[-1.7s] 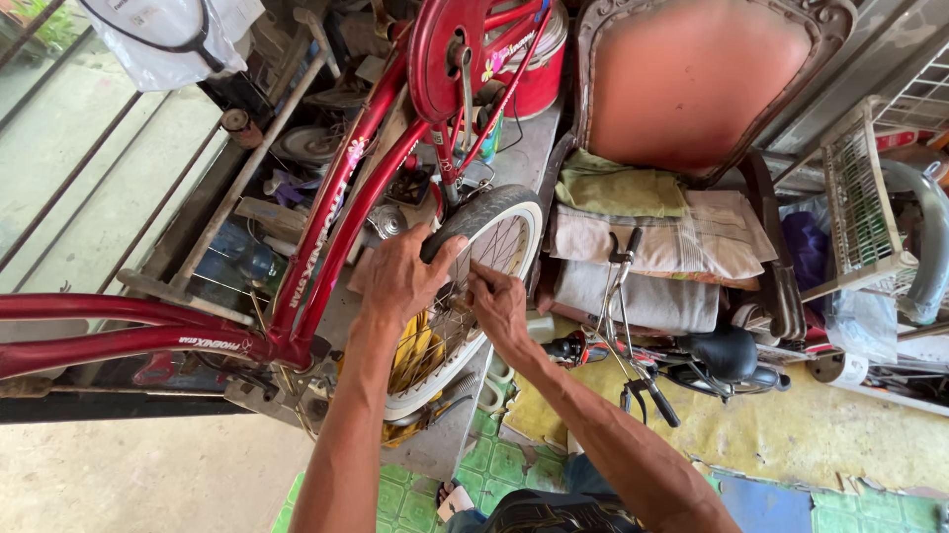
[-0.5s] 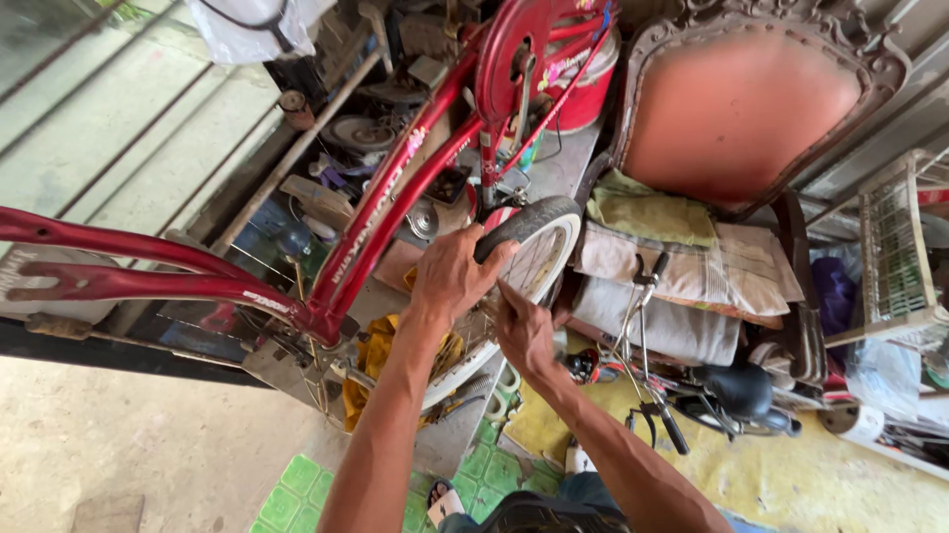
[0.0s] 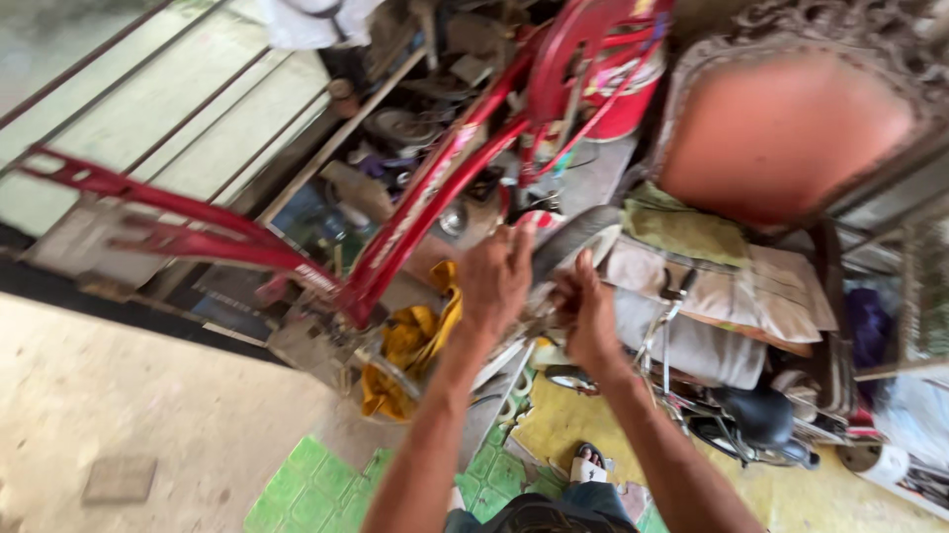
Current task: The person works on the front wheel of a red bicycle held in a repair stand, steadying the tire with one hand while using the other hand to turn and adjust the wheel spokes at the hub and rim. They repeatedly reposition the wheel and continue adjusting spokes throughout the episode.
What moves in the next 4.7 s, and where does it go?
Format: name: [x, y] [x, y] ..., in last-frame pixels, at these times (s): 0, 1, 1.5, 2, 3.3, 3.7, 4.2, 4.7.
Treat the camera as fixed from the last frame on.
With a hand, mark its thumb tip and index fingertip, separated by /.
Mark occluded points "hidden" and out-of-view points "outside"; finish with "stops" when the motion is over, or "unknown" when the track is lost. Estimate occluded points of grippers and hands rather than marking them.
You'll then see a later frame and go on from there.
bicycle wheel with white-wall tire: [541, 296] [522, 318] [539, 325] [510, 312] [505, 314] [504, 311] stops
yellow cloth: [411, 343] [424, 347] [396, 371] [377, 383] [350, 419] [246, 498] [353, 452] [293, 412]
small wire brush: [537, 316] [579, 341] [595, 355] [557, 335] [549, 330] hidden hidden hidden
left hand: [531, 221]/[518, 242] [410, 381]/[377, 340] [398, 390]/[394, 384] [362, 418]/[331, 395] [335, 423]/[324, 421] [357, 425]/[354, 418] [362, 405]/[364, 392] [336, 397]/[340, 380]
right hand: [574, 264]/[562, 286] [577, 259]/[560, 282] [607, 268]/[591, 285] [555, 246]/[561, 279] [540, 245]/[545, 272] [525, 240]/[538, 268] [515, 241]/[530, 275] [508, 239]/[519, 269]

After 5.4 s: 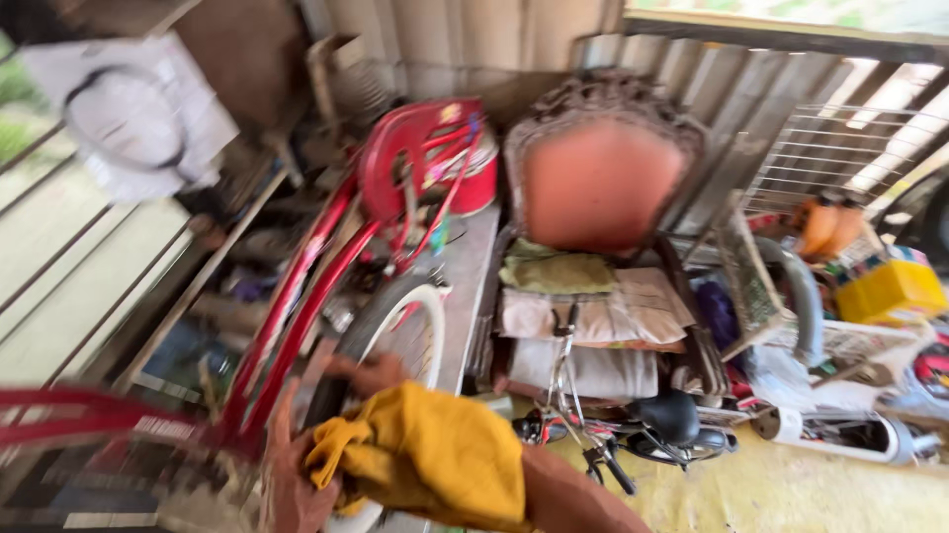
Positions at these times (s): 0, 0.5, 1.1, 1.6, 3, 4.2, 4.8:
bicycle wheel with white-wall tire: [378, 370] [373, 377] [371, 354] [371, 387] [382, 385] [376, 395] [368, 395]
yellow cloth: [423, 456] [466, 396] [684, 404] [844, 274] hidden hidden hidden
small wire brush: hidden hidden hidden hidden [396, 405] [378, 391] [368, 388]
left hand: [331, 455]/[336, 426] [332, 400]/[330, 377] [370, 351]/[372, 339] [319, 400]/[306, 379] [363, 351]/[340, 350] [364, 363]/[342, 370] [347, 359]/[330, 362]
right hand: [329, 361]/[338, 371] [358, 465]/[348, 410] [695, 395]/[684, 381] [855, 184]/[832, 186] [390, 409]/[390, 390] [373, 405]/[373, 384] [362, 400]/[361, 370]

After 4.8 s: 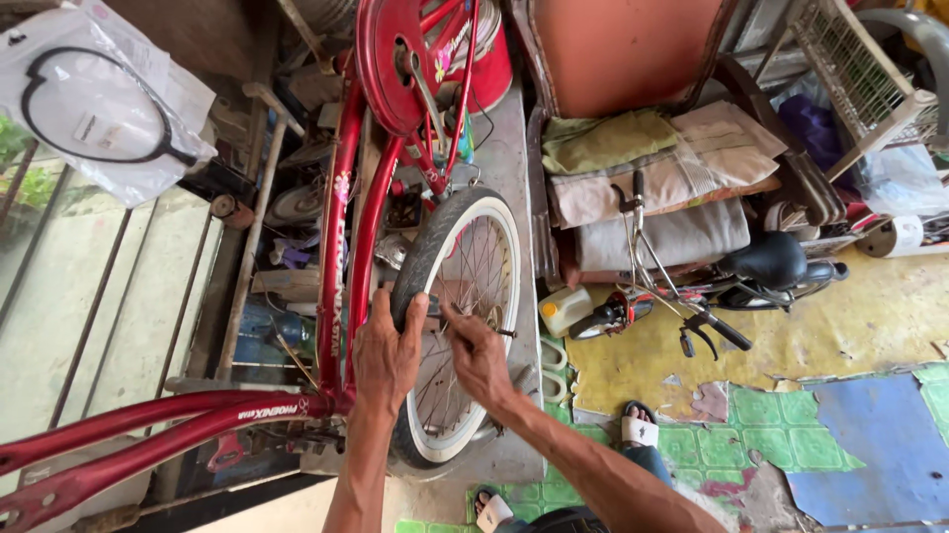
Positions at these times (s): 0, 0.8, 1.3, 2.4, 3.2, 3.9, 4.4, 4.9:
bicycle wheel with white-wall tire: [454, 326] [459, 326] [460, 329] [459, 326] [454, 327] [463, 326] [468, 323] [472, 322]
small wire brush: [449, 318] [467, 322] [459, 302] [469, 303] [496, 309] [477, 321] [475, 318] [510, 306]
left hand: [420, 296]/[403, 304] [432, 296]/[413, 309] [432, 309]/[412, 323] [442, 299]/[420, 305] [435, 299]/[417, 307] [442, 301]/[418, 315] [451, 297]/[428, 299] [459, 293]/[432, 294]
right hand: [447, 332]/[436, 303] [487, 339]/[477, 311] [474, 317]/[462, 300] [492, 310]/[461, 295] [519, 315]/[486, 304] [488, 325]/[475, 313] [491, 328]/[471, 311] [524, 303]/[509, 290]

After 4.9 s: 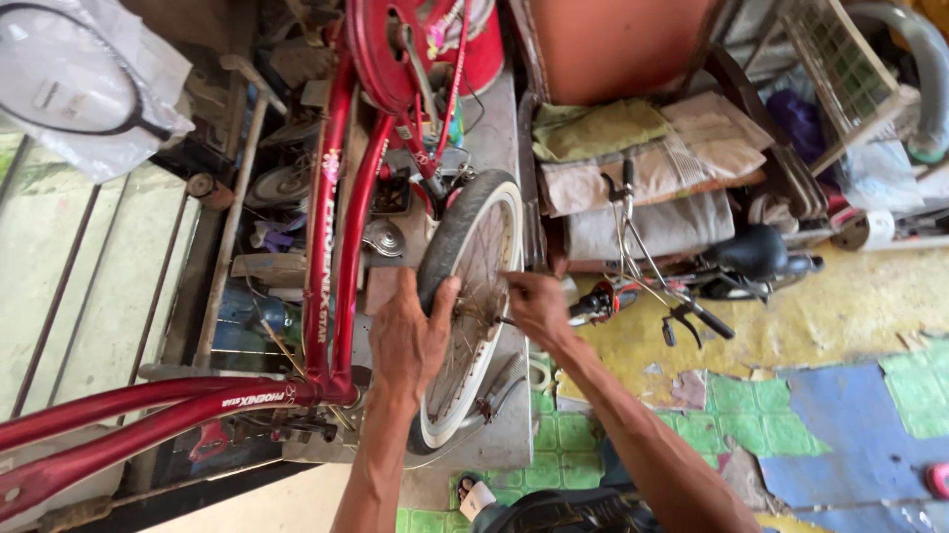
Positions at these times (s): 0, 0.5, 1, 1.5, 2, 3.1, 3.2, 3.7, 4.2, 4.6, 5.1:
bicycle wheel with white-wall tire: [466, 308] [477, 307] [472, 310] [467, 306] [463, 302] [465, 308] [464, 308] [453, 305] [484, 311] [518, 303] [492, 307]
small wire brush: [501, 293] [493, 327] [505, 304] [502, 304] [501, 324] [482, 310] [475, 313] [472, 310] [512, 295] hidden hidden
left hand: [453, 278]/[424, 279] [472, 284]/[440, 283] [457, 285]/[429, 296] [442, 279]/[419, 279] [436, 274]/[413, 266] [451, 278]/[422, 283] [451, 279]/[424, 286] [427, 273]/[407, 281] [489, 304]/[458, 311] [540, 320]/[503, 326] [509, 304]/[473, 311]
right hand: [515, 290]/[500, 277] [506, 350]/[490, 318] [512, 300]/[494, 293] [516, 301]/[493, 288] [498, 334]/[486, 316] [505, 318]/[487, 298] [503, 335]/[482, 315] [503, 327]/[474, 314] [526, 294]/[516, 278] [545, 300]/[548, 306] [525, 291]/[516, 278]

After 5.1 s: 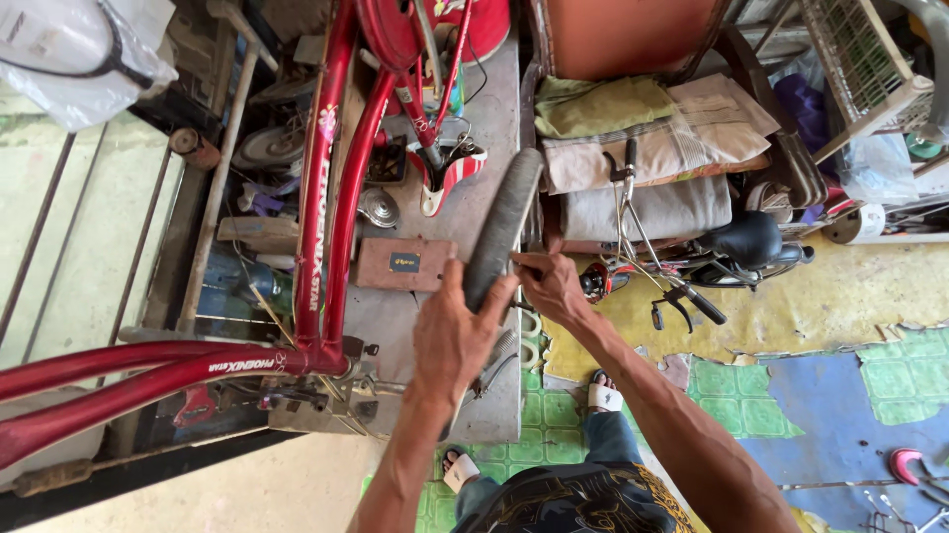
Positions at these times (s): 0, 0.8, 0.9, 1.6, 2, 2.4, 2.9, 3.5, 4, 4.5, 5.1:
bicycle wheel with white-wall tire: [492, 281] [455, 272] [451, 271] [454, 268] [457, 270] [476, 279] [490, 281] [464, 276] [462, 262] [448, 253] [450, 249]
left hand: [510, 279]/[472, 285] [441, 231]/[415, 236] [437, 232]/[418, 232] [438, 231]/[422, 234] [442, 233]/[421, 241] [492, 257]/[456, 271] [519, 264]/[476, 265] [484, 254]/[448, 266] [487, 237]/[451, 252] [454, 211]/[423, 223] [433, 196]/[412, 212]
right hand: [523, 268]/[514, 254] [500, 368]/[500, 373] [493, 373]/[493, 376] [494, 375]/[495, 380] [530, 296]/[515, 310] [517, 251]/[500, 277] [518, 244]/[484, 262] [499, 251]/[488, 288] [499, 250]/[490, 280] [494, 239]/[489, 274] [517, 299]/[512, 309]

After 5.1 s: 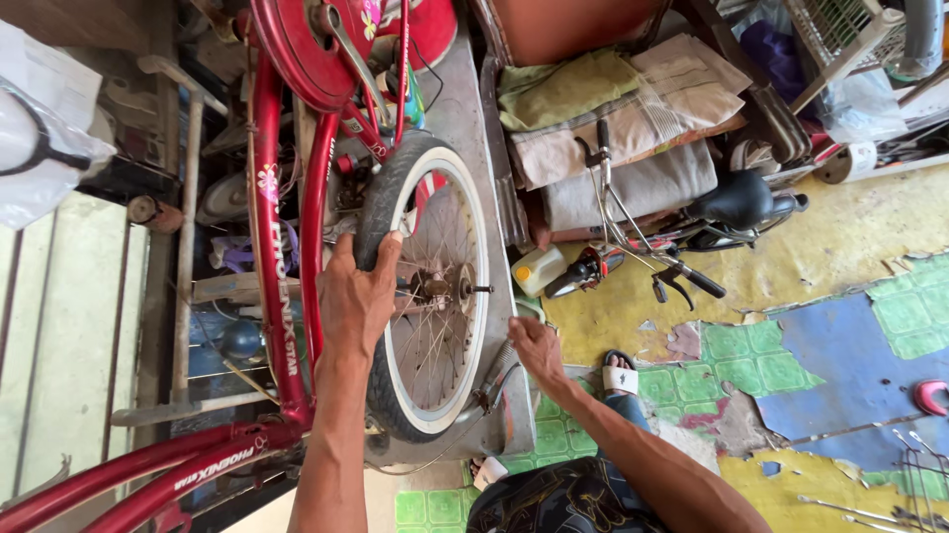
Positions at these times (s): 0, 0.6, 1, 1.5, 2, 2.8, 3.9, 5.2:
bicycle wheel with white-wall tire: [424, 286] [426, 290] [426, 282] [432, 286] [427, 290] [422, 287] [430, 297] [426, 307]
small wire brush: [507, 422] [507, 422] [507, 422] [507, 422] [507, 422] [504, 418] [479, 289] [414, 297]
left hand: [395, 236]/[378, 253] [392, 242]/[381, 254] [382, 229]/[371, 248] [395, 230]/[379, 245] [392, 236]/[378, 239] [387, 240]/[371, 251] [400, 247]/[380, 259] [395, 259]/[383, 278]
right hand: [508, 311]/[505, 321] [506, 345]/[506, 346] [493, 330]/[490, 329] [484, 319]/[478, 322] [482, 329]/[478, 330] [503, 383]/[488, 386] [491, 288]/[481, 271] [422, 304]/[402, 276]

